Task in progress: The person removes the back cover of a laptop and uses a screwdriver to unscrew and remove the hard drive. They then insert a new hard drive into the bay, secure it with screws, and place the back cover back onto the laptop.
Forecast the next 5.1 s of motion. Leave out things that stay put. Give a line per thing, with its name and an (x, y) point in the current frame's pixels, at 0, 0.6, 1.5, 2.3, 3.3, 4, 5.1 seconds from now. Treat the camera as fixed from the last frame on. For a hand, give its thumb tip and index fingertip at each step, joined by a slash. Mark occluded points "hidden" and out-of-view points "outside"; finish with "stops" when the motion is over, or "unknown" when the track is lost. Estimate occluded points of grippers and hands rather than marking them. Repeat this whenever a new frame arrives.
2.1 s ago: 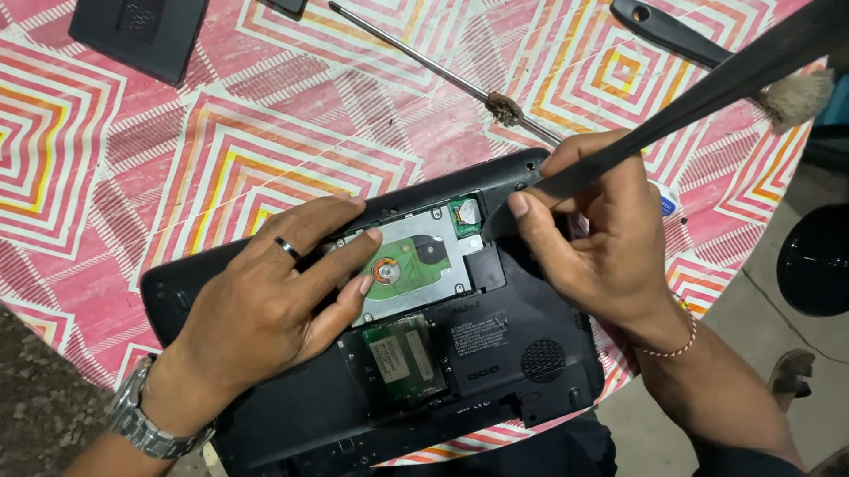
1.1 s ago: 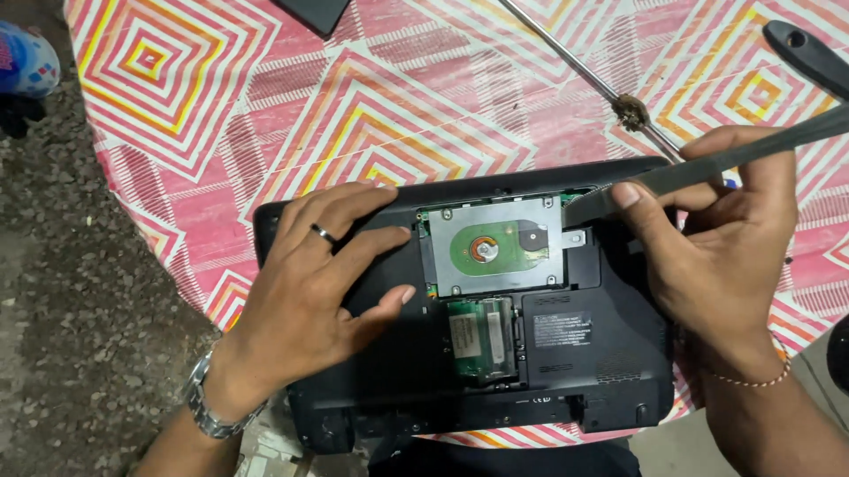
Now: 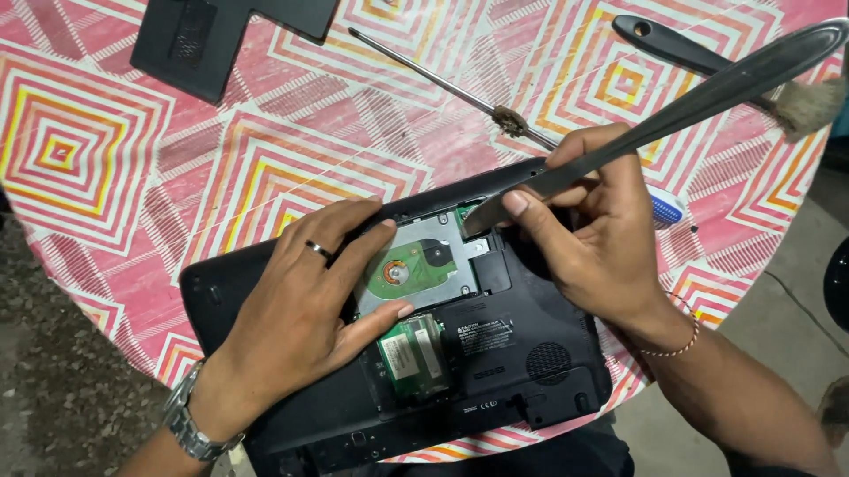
laptop hard drive in metal caddy: (411, 265) (417, 266) (417, 287) (417, 274) (418, 272) (413, 275) (402, 262)
metal table knife: (650, 130) (638, 135) (738, 131) (734, 130) (643, 156) (615, 141) (664, 144)
left hand: (410, 306)/(393, 228) (439, 286)/(413, 229) (426, 336)/(453, 315) (435, 309)/(464, 303) (427, 315)/(403, 244) (359, 316)/(343, 257) (418, 308)/(405, 223)
right hand: (513, 195)/(552, 166) (512, 191)/(554, 164) (596, 147)/(665, 129) (582, 153)/(649, 135) (512, 204)/(549, 184) (503, 200)/(543, 174) (544, 172)/(608, 148)

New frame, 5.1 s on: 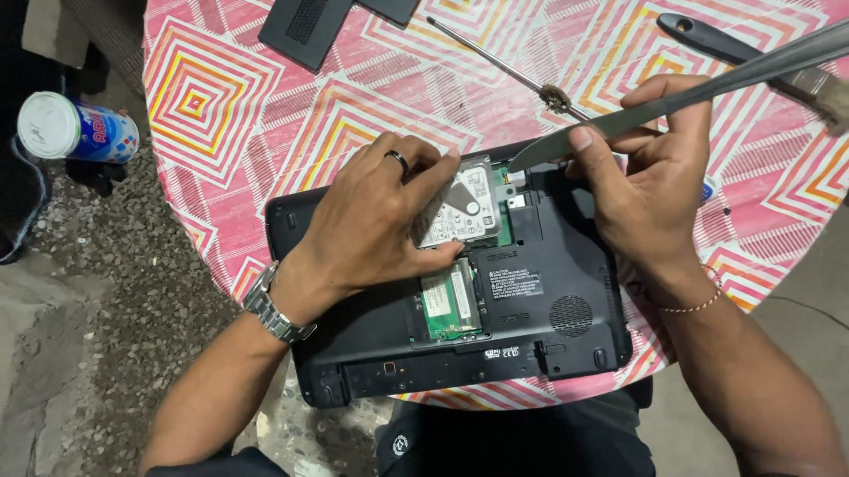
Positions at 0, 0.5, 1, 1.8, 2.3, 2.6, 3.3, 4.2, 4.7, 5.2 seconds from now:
laptop hard drive in metal caddy: (448, 205) (454, 214) (466, 213) (458, 214) (452, 214) (452, 214) (452, 219) (315, 231) (329, 277) (425, 225)
metal table knife: (683, 98) (695, 97) (690, 99) (668, 110) (644, 115) (638, 121) (637, 129) (718, 102) (714, 95) (707, 97)
left hand: (457, 247)/(456, 163) (462, 257)/(464, 174) (474, 258)/(473, 176) (433, 237)/(437, 171) (369, 200)/(387, 171) (355, 195)/(380, 166) (464, 221)/(454, 183) (255, 226)/(324, 170) (333, 332)/(289, 218) (448, 275)/(439, 196)
right hand: (578, 126)/(635, 103) (581, 124)/(638, 104) (579, 125)/(635, 103) (561, 144)/(602, 122) (553, 147)/(591, 124) (557, 144)/(602, 124) (580, 141)/(634, 122) (594, 128)/(651, 107) (584, 128)/(636, 106) (584, 126)/(633, 103)

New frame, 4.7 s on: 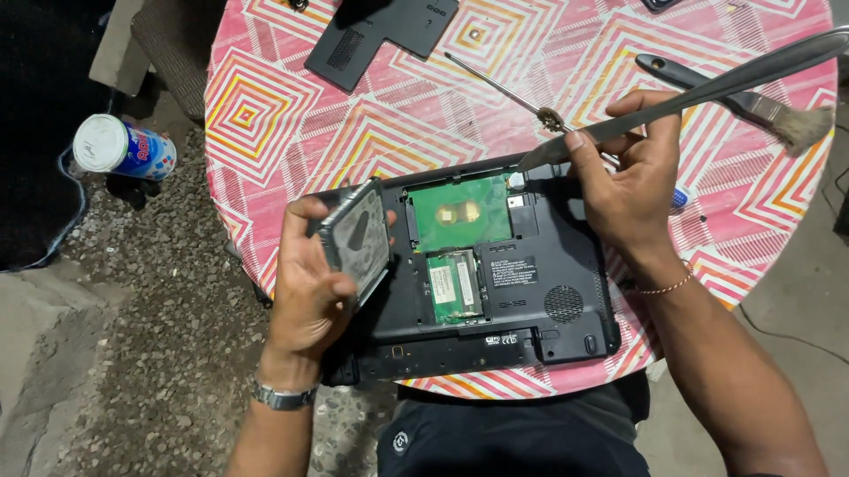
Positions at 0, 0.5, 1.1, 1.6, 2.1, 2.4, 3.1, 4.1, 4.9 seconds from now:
laptop hard drive in metal caddy: (356, 242) (438, 210) (395, 182) (437, 171) (462, 194) (463, 204) (462, 208) (460, 206) (363, 222)
metal table knife: (674, 103) (669, 106) (659, 107) (661, 106) (652, 107) (649, 109) (643, 109) (635, 119) (648, 121)
left hand: (358, 282)/(326, 194) (455, 255)/(450, 185) (355, 154)/(374, 152) (407, 179)/(394, 161) (436, 202)/(423, 159) (438, 211)/(428, 168) (448, 248)/(429, 198) (455, 244)/(436, 163) (364, 262)/(304, 202)
right hand: (572, 132)/(613, 113) (572, 130)/(611, 111) (567, 139)/(601, 117) (570, 135)/(606, 115) (567, 139)/(597, 119) (563, 140)/(593, 121) (558, 142)/(591, 121) (550, 150)/(577, 132) (560, 141)/(600, 123)

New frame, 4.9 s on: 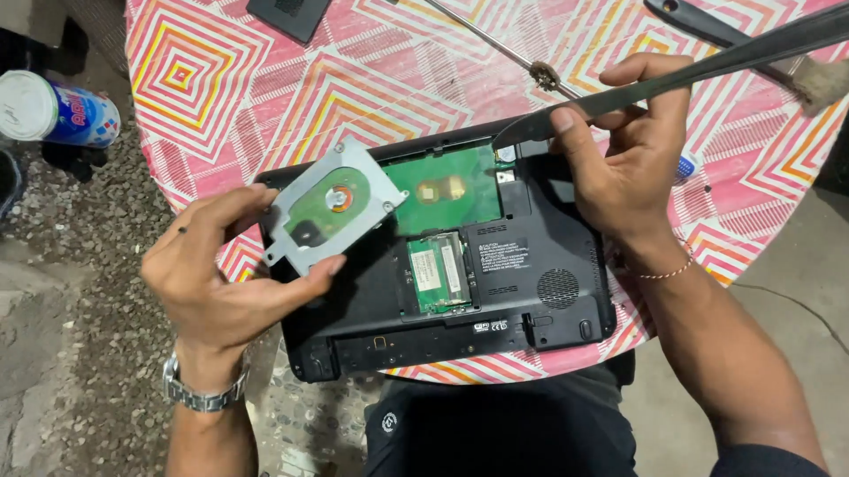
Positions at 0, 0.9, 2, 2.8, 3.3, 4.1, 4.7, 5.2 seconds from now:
laptop hard drive in metal caddy: (332, 208) (350, 280) (388, 204) (442, 188) (452, 183) (443, 171) (449, 174) (439, 165)
metal table knife: (670, 82) (655, 86) (678, 71) (699, 72) (680, 78) (631, 104) stops
left hand: (336, 256)/(257, 188) (365, 311)/(308, 298) (414, 255)/(390, 174) (455, 232)/(436, 164) (467, 228)/(448, 168) (415, 221)/(410, 161) (426, 216)/(412, 177) (416, 204)/(395, 169)
right hand: (562, 106)/(612, 84) (572, 100)/(622, 82) (580, 87)/(631, 67) (573, 100)/(619, 72) (568, 102)/(614, 75) (578, 118)/(628, 88) (554, 135)/(600, 104) (565, 132)/(606, 104)

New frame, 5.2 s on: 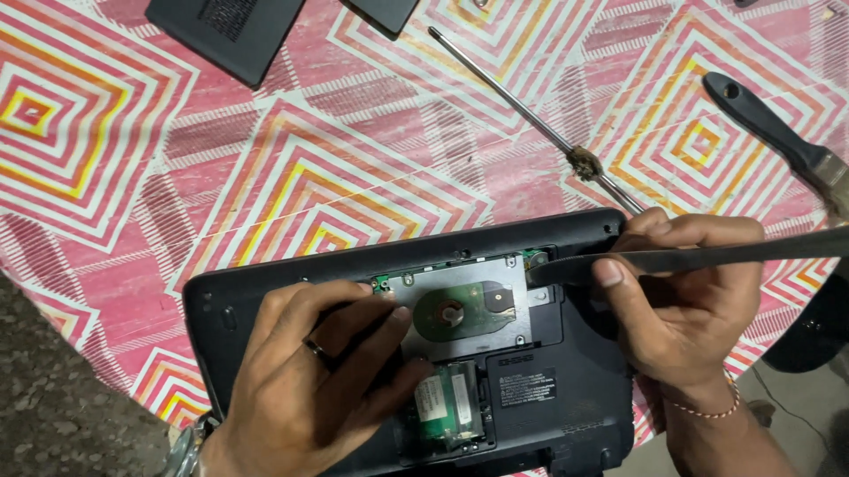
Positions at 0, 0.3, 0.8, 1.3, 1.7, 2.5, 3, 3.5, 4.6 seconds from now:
laptop hard drive in metal caddy: (460, 310) (453, 311) (444, 314) (432, 316) (435, 320) (430, 337) (415, 338) (424, 334) (459, 309)
metal table knife: (703, 257) (662, 272) (650, 265) (640, 281) (643, 265) (638, 266) (638, 261) (634, 270) (731, 281)
left hand: (428, 360)/(403, 319) (400, 338)/(363, 307) (391, 390)/(381, 321) (351, 344)/(353, 300) (345, 358)/(366, 313) (324, 371)/(366, 325) (327, 372)/(359, 325) (343, 344)/(360, 315) (424, 352)/(410, 290)
right hand: (610, 259)/(672, 246) (610, 262)/(675, 252) (609, 258)/(669, 247) (598, 272)/(663, 273) (606, 255)/(664, 255) (599, 257)/(659, 253) (618, 251)/(672, 239) (593, 256)/(653, 255) (611, 270)/(678, 259)

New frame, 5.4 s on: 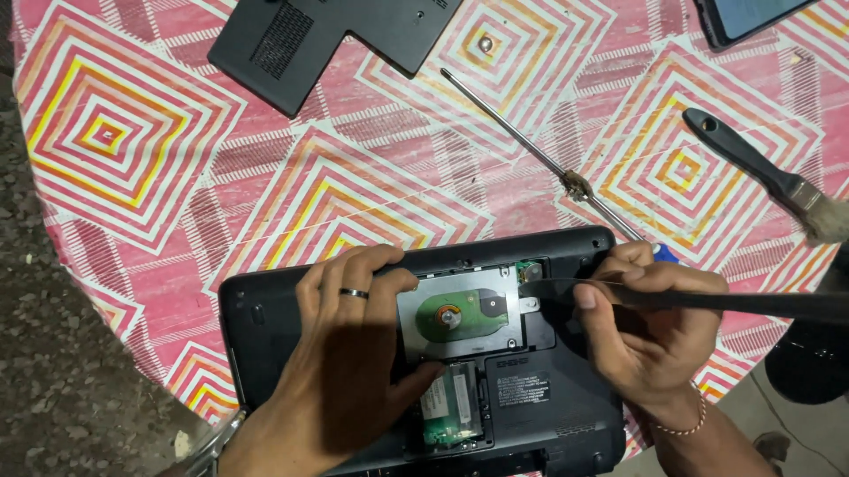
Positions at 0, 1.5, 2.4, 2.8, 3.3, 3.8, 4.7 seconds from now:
metal table knife: (690, 301) (659, 311) (707, 308) (707, 285) (697, 283) (682, 261) (763, 273)
left hand: (438, 370)/(412, 285) (436, 373)/(424, 290) (441, 364)/(436, 311) (443, 361)/(425, 322) (450, 374)/(437, 344) (391, 334)/(406, 277) (435, 329)/(426, 275)
right hand: (584, 289)/(639, 294) (573, 290)/(625, 298) (572, 290)/(615, 285) (580, 281)/(627, 278) (591, 274)/(639, 273) (597, 260)/(647, 255) (751, 311)/(768, 287)

